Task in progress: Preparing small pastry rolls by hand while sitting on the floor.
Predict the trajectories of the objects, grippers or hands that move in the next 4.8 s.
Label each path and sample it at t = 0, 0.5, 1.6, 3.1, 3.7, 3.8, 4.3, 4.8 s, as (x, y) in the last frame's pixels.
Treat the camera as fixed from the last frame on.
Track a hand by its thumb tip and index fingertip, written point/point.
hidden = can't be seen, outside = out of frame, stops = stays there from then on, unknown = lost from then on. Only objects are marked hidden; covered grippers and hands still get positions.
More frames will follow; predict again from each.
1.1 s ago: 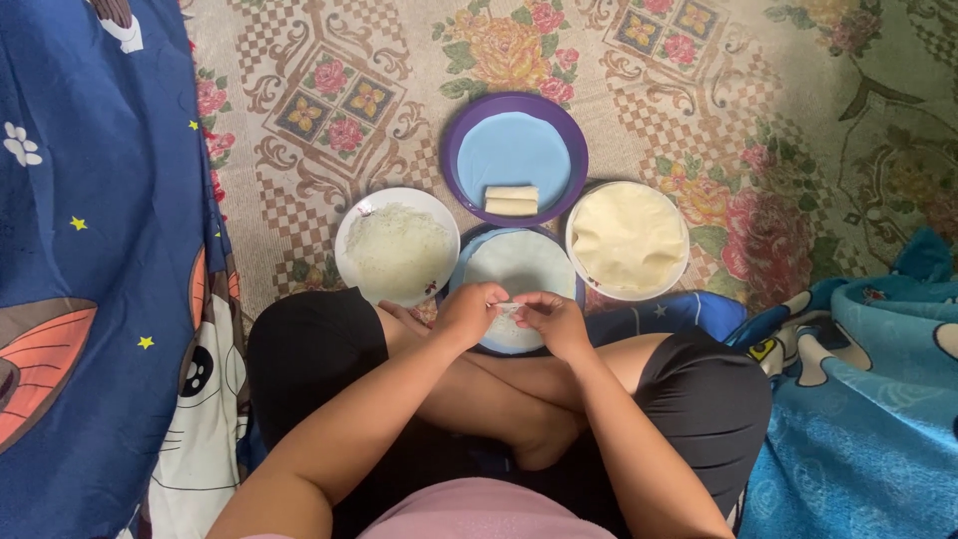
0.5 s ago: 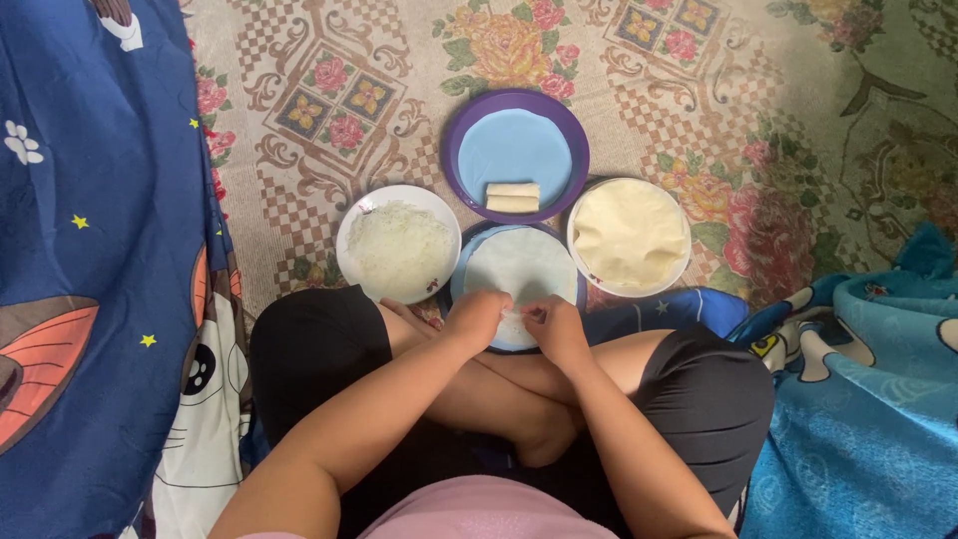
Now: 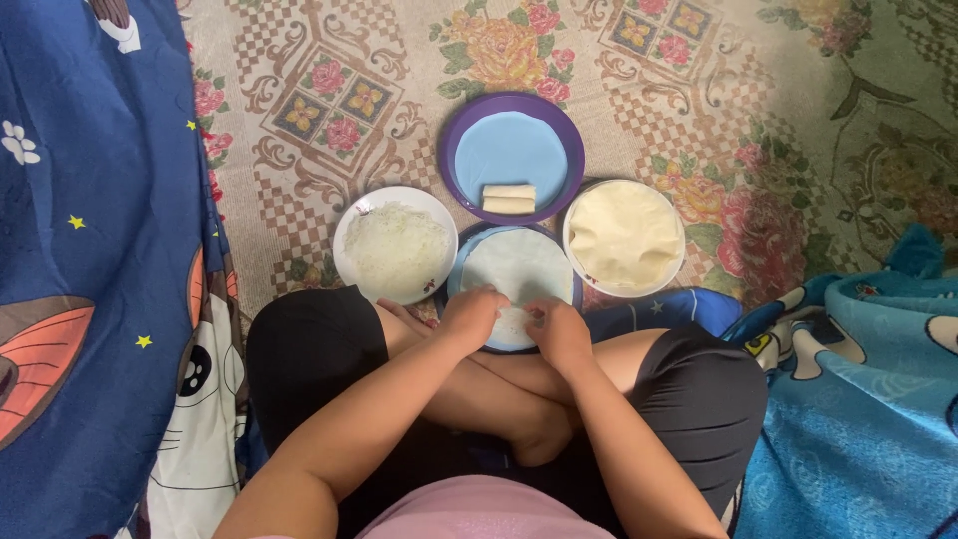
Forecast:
left hand: (498, 309)/(506, 306) (500, 338)/(503, 298) (497, 320)/(499, 307) (518, 313)/(522, 294) (496, 309)/(511, 298) (499, 314)/(511, 294) (493, 318)/(497, 288) (499, 310)/(498, 286)
right hand: (532, 327)/(528, 311) (520, 340)/(514, 298) (526, 334)/(517, 308) (526, 313)/(525, 299) (525, 322)/(522, 306) (529, 322)/(524, 309) (512, 325)/(525, 291) (518, 322)/(509, 305)

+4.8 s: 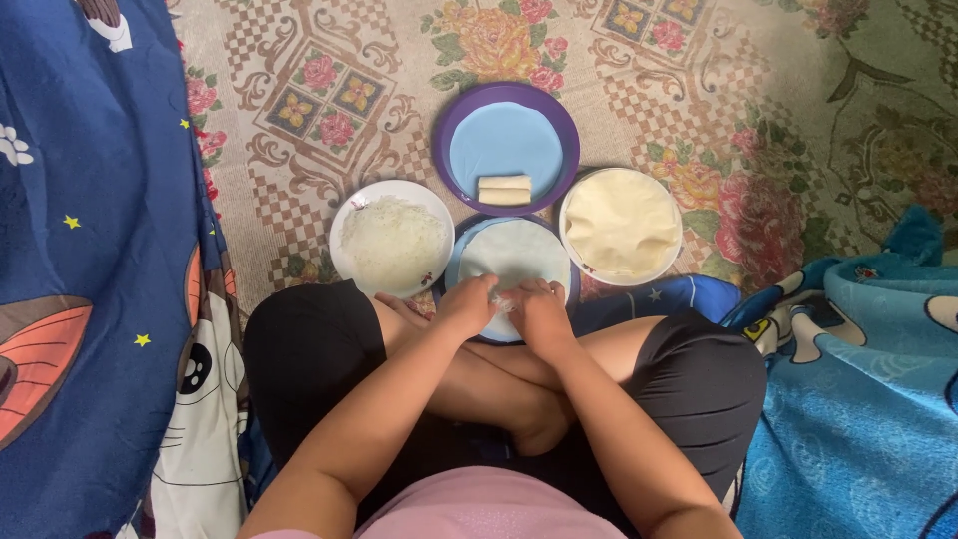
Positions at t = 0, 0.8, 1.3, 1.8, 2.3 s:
left hand: (494, 304)/(492, 280) (504, 313)/(505, 297) (483, 315)/(486, 291) (500, 316)/(500, 296) (495, 315)/(498, 297)
right hand: (513, 315)/(503, 298) (518, 317)/(517, 307) (532, 324)/(528, 303) (514, 328)/(512, 305) (517, 326)/(511, 305)

